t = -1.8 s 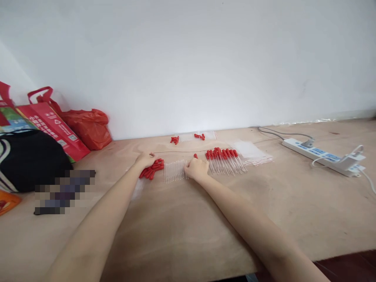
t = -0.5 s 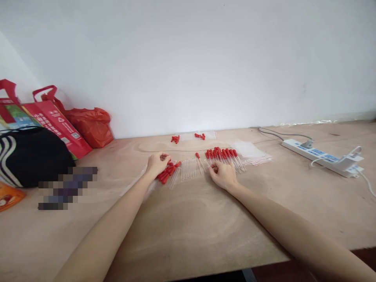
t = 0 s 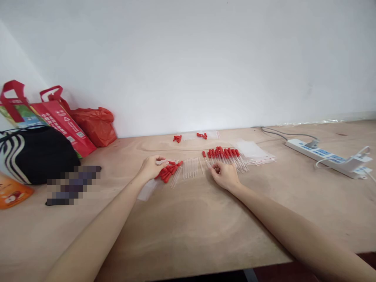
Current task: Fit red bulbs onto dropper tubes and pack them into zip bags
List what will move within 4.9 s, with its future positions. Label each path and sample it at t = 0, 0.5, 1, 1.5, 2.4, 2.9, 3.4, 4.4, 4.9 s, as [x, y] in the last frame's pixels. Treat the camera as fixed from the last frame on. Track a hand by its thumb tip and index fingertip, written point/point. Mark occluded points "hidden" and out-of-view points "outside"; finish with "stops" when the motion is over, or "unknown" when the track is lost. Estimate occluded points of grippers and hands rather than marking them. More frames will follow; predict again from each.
red rubber bulb: hidden [158, 166] [186, 178] [190, 181] [191, 187] [191, 189] [189, 183] [206, 156] hidden
clear glass dropper tube: [210, 166] [210, 167] [212, 174] [203, 179] [202, 185] [202, 187] [200, 183] [207, 163] hidden
left hand: [167, 163]/[165, 160] [161, 166]/[160, 167] [189, 181]/[191, 178] [193, 184]/[195, 183] [194, 187]/[195, 189] [196, 190]/[195, 192] [193, 185]/[194, 187] [176, 182]/[175, 181] [177, 163]/[173, 162]
right hand: [211, 168]/[212, 172] [212, 169]/[213, 172] [212, 174]/[211, 175] [207, 181]/[203, 181] [207, 184]/[201, 186] [205, 186]/[202, 189] [201, 186]/[199, 186] [206, 163]/[207, 164] [203, 165]/[206, 167]

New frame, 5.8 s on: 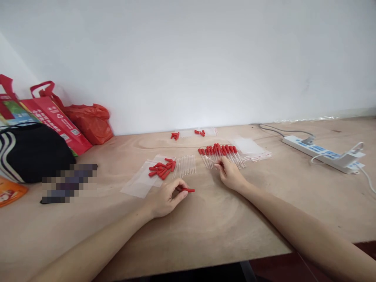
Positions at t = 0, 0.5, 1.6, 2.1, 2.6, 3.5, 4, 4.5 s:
red rubber bulb: [189, 190] [185, 176] [183, 181] [183, 183] [184, 185] [206, 150] hidden hidden
clear glass dropper tube: [216, 164] [206, 168] [197, 180] [198, 181] [197, 184] [209, 157] hidden hidden
left hand: [186, 192]/[187, 192] [185, 178]/[185, 175] [186, 180]/[191, 180] [189, 184]/[191, 182] [191, 186]/[193, 185] [168, 171]/[167, 166] [164, 182]/[161, 175] [165, 174]/[162, 175]
right hand: [217, 166]/[217, 167] [212, 172]/[208, 172] [204, 181]/[202, 183] [203, 181]/[202, 183] [202, 183]/[201, 187] [208, 155]/[209, 154] [200, 158]/[202, 159] [196, 161]/[198, 162]

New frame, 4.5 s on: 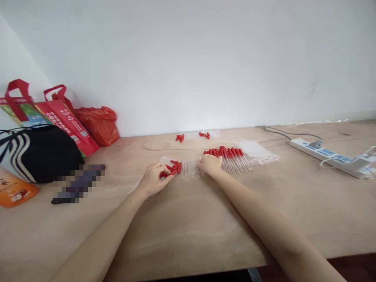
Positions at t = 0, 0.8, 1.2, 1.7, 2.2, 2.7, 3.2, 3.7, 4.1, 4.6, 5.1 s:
red rubber bulb: [165, 174] [191, 187] [194, 182] [194, 186] [195, 189] [194, 186] [200, 163] [223, 152] hidden hidden hidden
clear glass dropper tube: hidden [213, 174] [206, 182] [204, 186] [205, 188] [202, 186] [211, 171] hidden hidden hidden hidden
left hand: [172, 175]/[170, 176] [192, 187]/[196, 188] [194, 184]/[197, 185] [197, 186]/[197, 188] [200, 190]/[199, 193] [197, 188]/[199, 189] [190, 182]/[190, 166] [184, 180]/[186, 173] [184, 179]/[179, 173] [172, 174]/[170, 173] [178, 170]/[181, 166]
right hand: [202, 162]/[204, 164] [217, 178]/[212, 176] [211, 184]/[207, 184] [209, 187]/[204, 187] [207, 188]/[206, 191] [206, 187]/[205, 189] [214, 174]/[214, 177] [222, 157]/[222, 155] [207, 162]/[209, 165] [200, 165]/[202, 166] [202, 162]/[204, 164]

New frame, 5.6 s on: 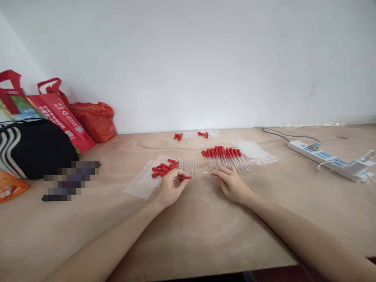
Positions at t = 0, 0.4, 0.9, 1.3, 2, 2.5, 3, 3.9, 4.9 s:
red rubber bulb: [185, 177] [189, 180] [192, 183] [194, 187] [193, 184] [218, 158] [213, 152] hidden hidden
clear glass dropper tube: [210, 174] [205, 178] [203, 182] [203, 186] [201, 184] [222, 165] [214, 160] hidden hidden
red rubber bulb: hidden hidden hidden hidden hidden hidden hidden [168, 167] [188, 179]
clear glass dropper tube: hidden hidden hidden hidden hidden hidden hidden [192, 167] [206, 179]
left hand: [188, 179]/[187, 178] [192, 182]/[193, 175] [194, 184]/[199, 185] [196, 188]/[199, 190] [195, 186]/[201, 185] [187, 183]/[190, 175] [187, 184]/[189, 181] [172, 167]/[172, 166] [189, 181]/[191, 182]
right hand: [218, 177]/[209, 174] [211, 181]/[207, 181] [209, 184]/[203, 184] [210, 186]/[206, 189] [203, 185]/[201, 188] [218, 165]/[216, 162] [212, 158]/[213, 159] [193, 163]/[196, 168] [212, 182]/[208, 182]

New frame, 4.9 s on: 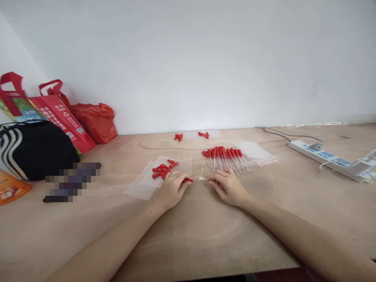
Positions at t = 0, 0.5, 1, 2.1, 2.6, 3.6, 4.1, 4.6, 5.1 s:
red rubber bulb: [189, 180] [191, 182] [192, 188] [224, 153] hidden hidden hidden hidden hidden
clear glass dropper tube: [206, 179] [203, 183] [202, 187] [228, 162] hidden hidden hidden hidden hidden
red rubber bulb: hidden hidden hidden hidden hidden [167, 166] [185, 169] [191, 177] [191, 179]
clear glass dropper tube: [203, 167] [203, 167] [203, 167] [203, 167] [203, 169] [203, 172] [219, 165] [205, 176] [203, 180]
left hand: [190, 181]/[191, 183] [193, 183]/[195, 185] [195, 189]/[195, 190] [200, 170]/[195, 170] [199, 170]/[197, 170] [173, 165]/[170, 164] [183, 172]/[182, 172] [189, 179]/[193, 177] [192, 181]/[195, 182]
right hand: [212, 183]/[209, 183] [208, 186]/[204, 186] [210, 187]/[204, 189] [224, 161]/[222, 165] [208, 157]/[209, 156] [212, 179]/[205, 178] [217, 170]/[213, 173] [207, 180]/[200, 176] [206, 181]/[198, 178]

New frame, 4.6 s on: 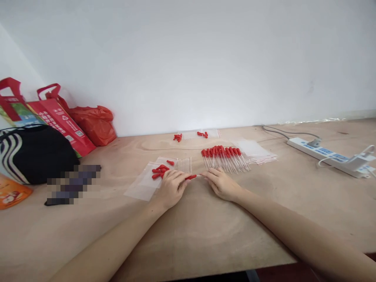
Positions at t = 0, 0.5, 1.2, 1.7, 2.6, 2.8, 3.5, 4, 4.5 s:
red rubber bulb: [191, 177] [191, 179] [192, 184] [192, 187] [194, 168] [201, 155] hidden hidden hidden
clear glass dropper tube: [204, 175] [202, 180] [201, 182] [202, 185] [205, 175] [206, 163] hidden hidden hidden
red rubber bulb: [170, 162] [170, 162] [170, 162] [170, 162] [170, 162] [170, 162] [170, 162] [171, 159] [187, 175]
clear glass dropper tube: hidden hidden hidden hidden hidden hidden hidden [188, 163] [211, 167]
left hand: [189, 179]/[193, 177] [192, 181]/[195, 182] [195, 185]/[196, 186] [194, 186]/[196, 189] [187, 177]/[187, 169] [180, 175]/[176, 165] [169, 163]/[170, 162] [172, 162]/[172, 161] [190, 177]/[188, 176]
right hand: [207, 180]/[200, 176] [205, 181]/[197, 177] [203, 183]/[203, 184] [202, 183]/[204, 188] [206, 178]/[203, 174] [206, 164]/[205, 159] [189, 161]/[194, 164] [189, 163]/[191, 164] [212, 168]/[209, 168]

